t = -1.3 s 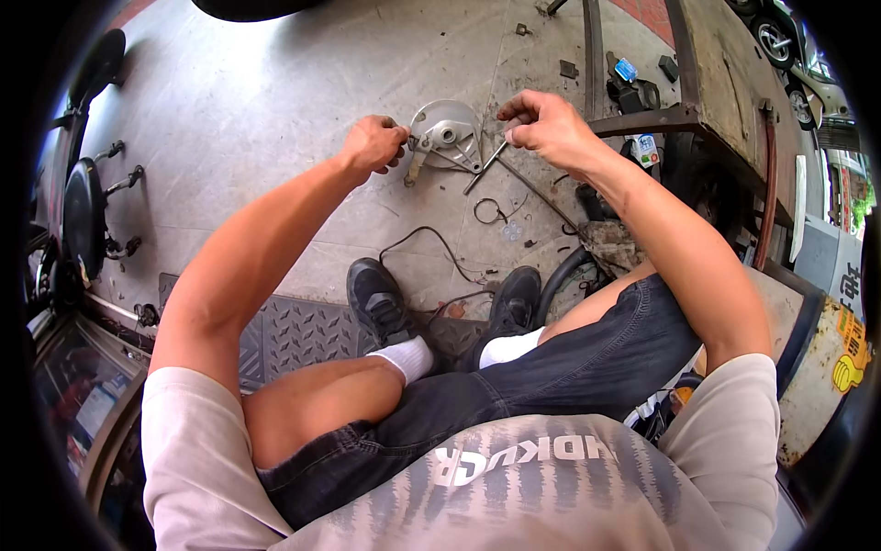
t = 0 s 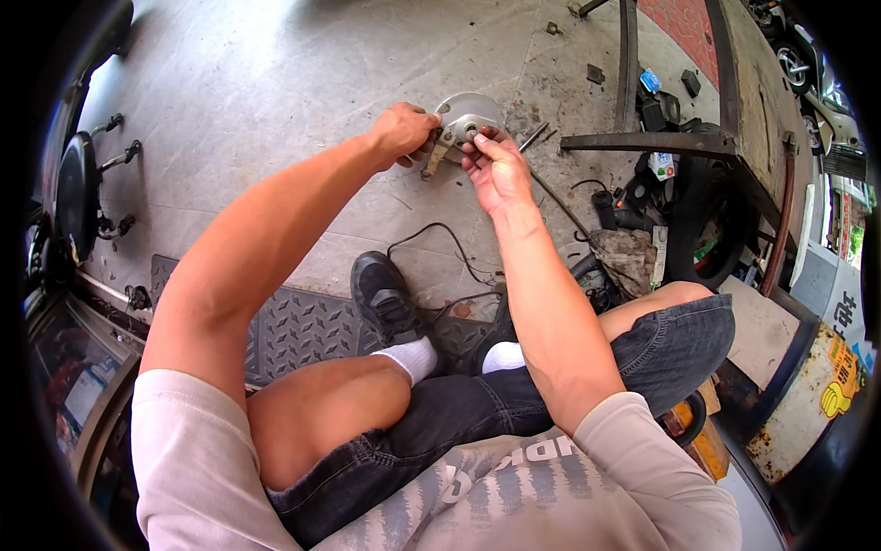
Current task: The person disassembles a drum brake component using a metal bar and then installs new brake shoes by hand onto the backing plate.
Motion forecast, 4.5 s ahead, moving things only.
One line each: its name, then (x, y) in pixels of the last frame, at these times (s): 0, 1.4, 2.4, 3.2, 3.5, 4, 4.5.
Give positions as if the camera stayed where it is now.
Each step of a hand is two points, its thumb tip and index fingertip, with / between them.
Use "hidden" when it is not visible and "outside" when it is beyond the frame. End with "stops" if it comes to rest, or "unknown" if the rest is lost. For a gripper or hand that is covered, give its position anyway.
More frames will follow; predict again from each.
right hand: (478, 137)/(482, 130) (479, 138)/(472, 134) (459, 133)/(460, 132) (451, 135)/(457, 130) stops

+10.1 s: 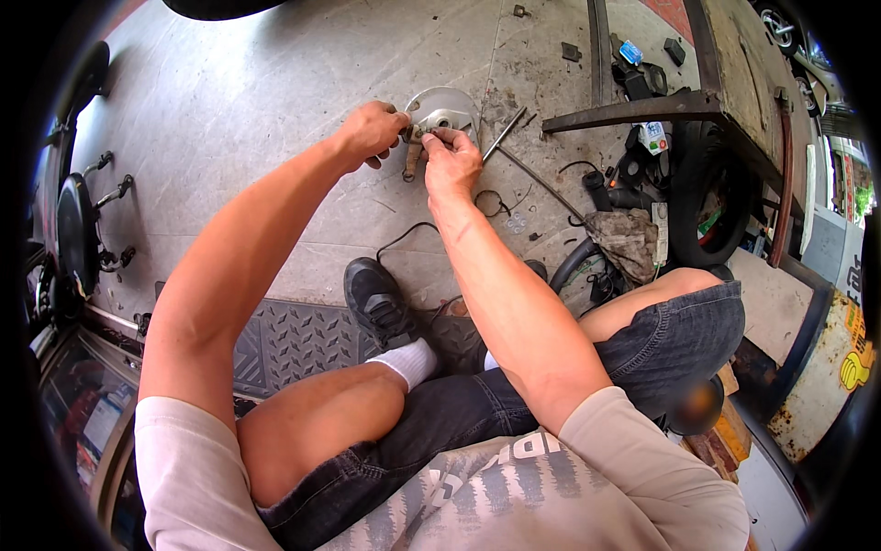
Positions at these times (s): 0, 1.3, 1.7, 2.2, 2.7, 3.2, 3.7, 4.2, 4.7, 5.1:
silver drum brake backing plate with lever arm: (443, 120) (442, 119) (442, 120) (441, 119) (441, 119) (438, 123) (439, 124) (439, 124) (443, 125) (426, 144)
left hand: (405, 120)/(402, 132) (411, 117)/(403, 134) (413, 117)/(406, 131) (410, 119)/(406, 132) (411, 117)/(404, 135) (387, 105)/(383, 129) (371, 60)/(361, 90) (379, 90)/(362, 112) (414, 167)/(394, 165) (372, 131)/(366, 121)
right hand: (426, 135)/(432, 131) (427, 135)/(430, 132) (426, 134)/(430, 131) (425, 134)/(429, 130) (425, 134)/(429, 130) (434, 136)/(438, 135) (631, 244)/(634, 239) (628, 226)/(635, 213) (538, 172)/(546, 166) (526, 180)/(540, 173)

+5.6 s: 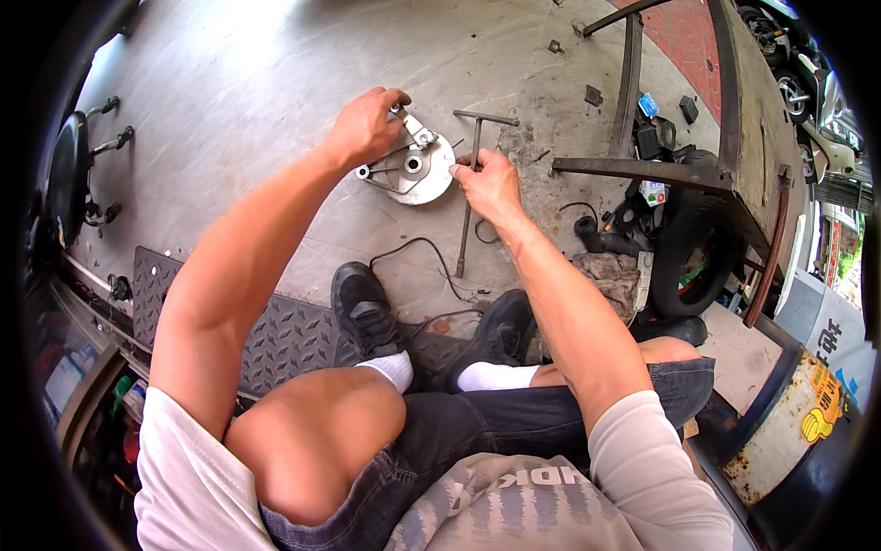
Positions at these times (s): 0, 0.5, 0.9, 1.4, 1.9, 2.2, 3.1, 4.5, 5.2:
silver drum brake backing plate with lever arm: (413, 164) (378, 235) (378, 237) (386, 239) (386, 233) stops
metal T-handle socket wrench: (471, 182) (427, 217) (472, 142) (470, 145) (479, 140) (474, 133) (466, 120) (504, 172) (452, 208)
left hand: (395, 118)/(404, 100) (357, 209)/(355, 177) (366, 224)/(367, 182) (366, 235)/(381, 183) (373, 227)/(377, 188) (373, 213)/(377, 183) (373, 214)/(381, 177) (379, 184)/(373, 177) (382, 184)/(373, 182)
right hand: (452, 168)/(462, 170) (417, 223)/(424, 217) (473, 113)/(469, 127) (498, 112)/(482, 112) (512, 112)/(493, 108) (504, 106)/(486, 103) (575, 75)/(482, 80) (495, 97)/(486, 98) (419, 192)/(428, 192)

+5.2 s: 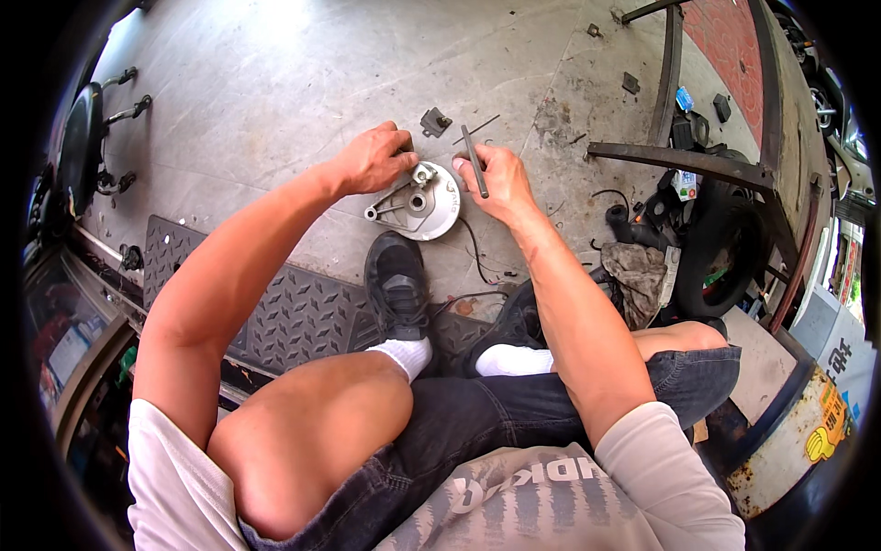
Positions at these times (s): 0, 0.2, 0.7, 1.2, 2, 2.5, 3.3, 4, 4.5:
metal T-handle socket wrench: (485, 186) (473, 187) (469, 177) (464, 173) (466, 174) (466, 173) (472, 172) (473, 169) (487, 125)
left hand: (414, 156)/(404, 154) (408, 161)/(396, 157) (399, 157)/(384, 156) (398, 161)/(378, 163) (399, 163)/(378, 172) (402, 162)/(389, 167) (416, 155)/(399, 155) (414, 161)/(398, 159) (417, 161)/(395, 163)
right hand: (453, 167)/(462, 168) (442, 184)/(453, 172) (439, 175)/(460, 173) (437, 171)/(458, 166) (441, 173)/(458, 170) (440, 174)/(458, 170) (445, 173)/(458, 161) (448, 173)/(459, 164) (471, 126)/(477, 131)

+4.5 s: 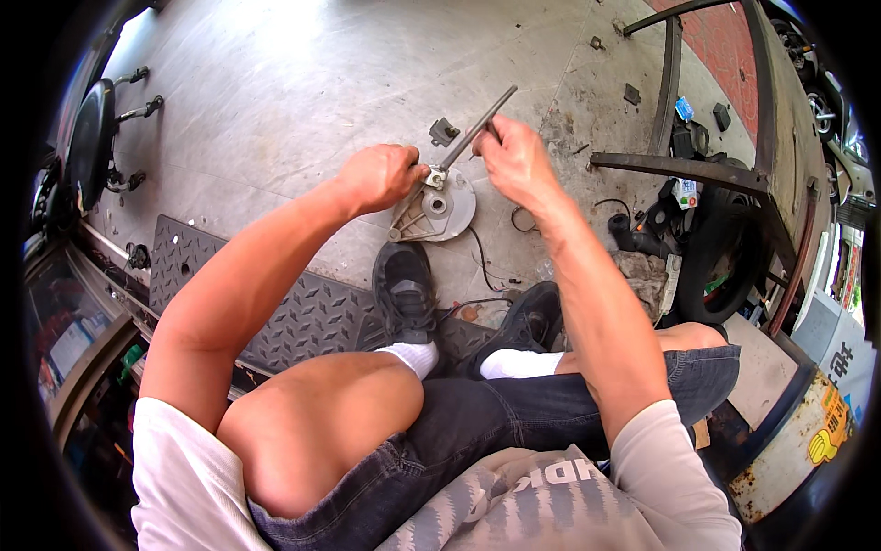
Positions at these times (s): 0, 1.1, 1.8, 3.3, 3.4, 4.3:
silver drum brake backing plate with lever arm: (435, 205) (435, 208) (434, 209) (442, 152) (441, 153) (431, 169)
metal T-handle socket wrench: (491, 135) (497, 199) (496, 198) (496, 132) (487, 148) (569, 120)
left hand: (423, 170)/(402, 171) (411, 179)/(394, 184) (411, 178)/(395, 182) (404, 159)/(399, 180) (403, 161)/(398, 181) (374, 162)/(379, 163)
right hand: (476, 136)/(482, 140) (527, 218)/(549, 232) (527, 215)/(548, 229) (529, 170)/(531, 193) (522, 172)/(529, 195) (545, 140)/(544, 135)

